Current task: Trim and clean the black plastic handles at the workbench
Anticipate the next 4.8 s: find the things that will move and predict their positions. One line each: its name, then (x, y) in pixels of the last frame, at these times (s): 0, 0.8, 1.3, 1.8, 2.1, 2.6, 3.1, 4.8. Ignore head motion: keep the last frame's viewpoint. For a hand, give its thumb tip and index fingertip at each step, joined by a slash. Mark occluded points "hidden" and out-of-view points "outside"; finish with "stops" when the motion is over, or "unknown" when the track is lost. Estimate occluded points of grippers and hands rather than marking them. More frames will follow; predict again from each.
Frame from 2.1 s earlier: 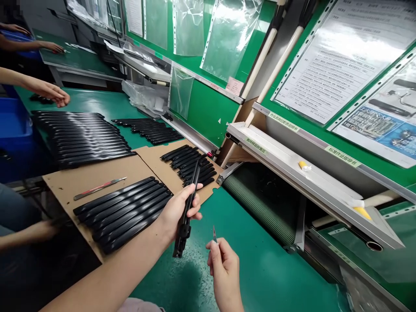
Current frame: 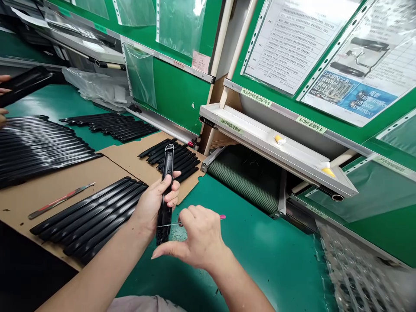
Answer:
black plastic handle: (166, 195) (162, 193) (161, 189) (157, 186) (172, 206) (163, 189) (162, 189) (163, 194)
pink craft knife: (194, 221) (194, 235) (201, 212) (197, 230) (199, 204) (196, 252) (202, 234) (182, 239)
left hand: (173, 178)/(181, 173) (166, 176)/(174, 172) (162, 166)/(168, 185) (161, 166)/(165, 185) (178, 174)/(177, 197) (167, 166)/(170, 187) (166, 169)/(178, 175) (163, 171)/(189, 177)
right hand: (146, 254)/(182, 231) (143, 269)/(185, 251) (186, 206)/(190, 220) (175, 233)/(176, 229) (191, 210)/(191, 207) (163, 252)/(177, 272) (183, 228)/(188, 243) (182, 237)/(178, 262)

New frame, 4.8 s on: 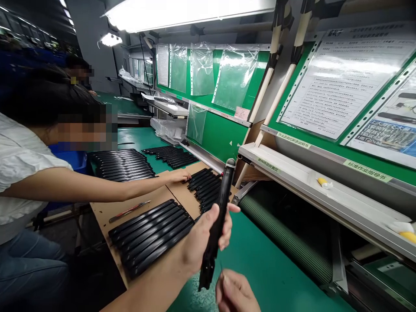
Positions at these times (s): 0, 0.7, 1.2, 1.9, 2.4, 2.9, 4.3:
black plastic handle: (218, 224) (213, 223) (210, 210) (192, 224) (210, 218) (211, 230) hidden
pink craft knife: (222, 276) (230, 261) (239, 246) (247, 241) (231, 262) (230, 264) (273, 196)
left hand: (219, 203)/(238, 211) (223, 204)/(226, 206) (220, 204)/(214, 213) (224, 219)/(217, 222) (210, 195)/(219, 208) (216, 201)/(222, 217) unknown
right hand: (224, 274)/(216, 304) (218, 257)/(219, 255) (223, 238)/(225, 249) (243, 232)/(240, 224) (225, 252)/(222, 263) (202, 264)/(220, 274) (271, 191)/(261, 190)

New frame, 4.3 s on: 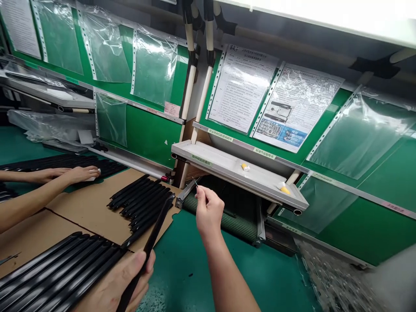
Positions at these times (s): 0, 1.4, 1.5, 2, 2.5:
black plastic handle: hidden (142, 259) (142, 259) (135, 256) (139, 249)
pink craft knife: (200, 192) (179, 242) (179, 241) (172, 247) (210, 212)
right hand: (196, 188)/(190, 189) (149, 257)/(172, 255) (150, 254)/(171, 253) (122, 264)/(159, 253) (197, 212)/(195, 217)

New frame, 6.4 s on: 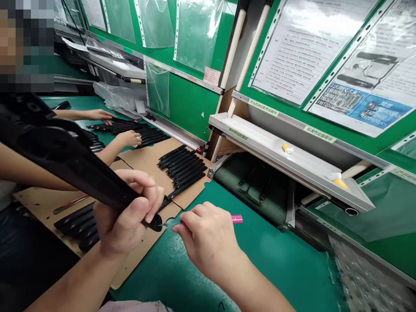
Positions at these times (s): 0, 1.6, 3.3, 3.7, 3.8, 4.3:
black plastic handle: (81, 169) hidden hidden hidden hidden (177, 254)
pink craft knife: (208, 221) hidden hidden hidden hidden (225, 288)
yellow applicator with white pad: (339, 181) hidden (332, 176) (346, 169) (327, 183) (236, 224)

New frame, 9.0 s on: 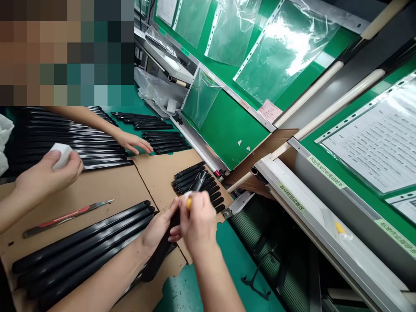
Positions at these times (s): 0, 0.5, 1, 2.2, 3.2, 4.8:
black plastic handle: (173, 227) (163, 204) (171, 208) (192, 261) (197, 249) (194, 234)
yellow applicator with white pad: (188, 201) (213, 235) (199, 249) (262, 218) (197, 267) outside
left hand: (178, 198)/(185, 210) (167, 179)/(174, 200) (175, 185)/(180, 205) (203, 223)/(207, 250) (209, 221)/(210, 224) (193, 202)/(204, 201)
right hand: (186, 194)/(186, 196) (212, 231)/(211, 232) (196, 250)/(197, 245) (261, 210)/(259, 211) (190, 280)/(191, 264) outside

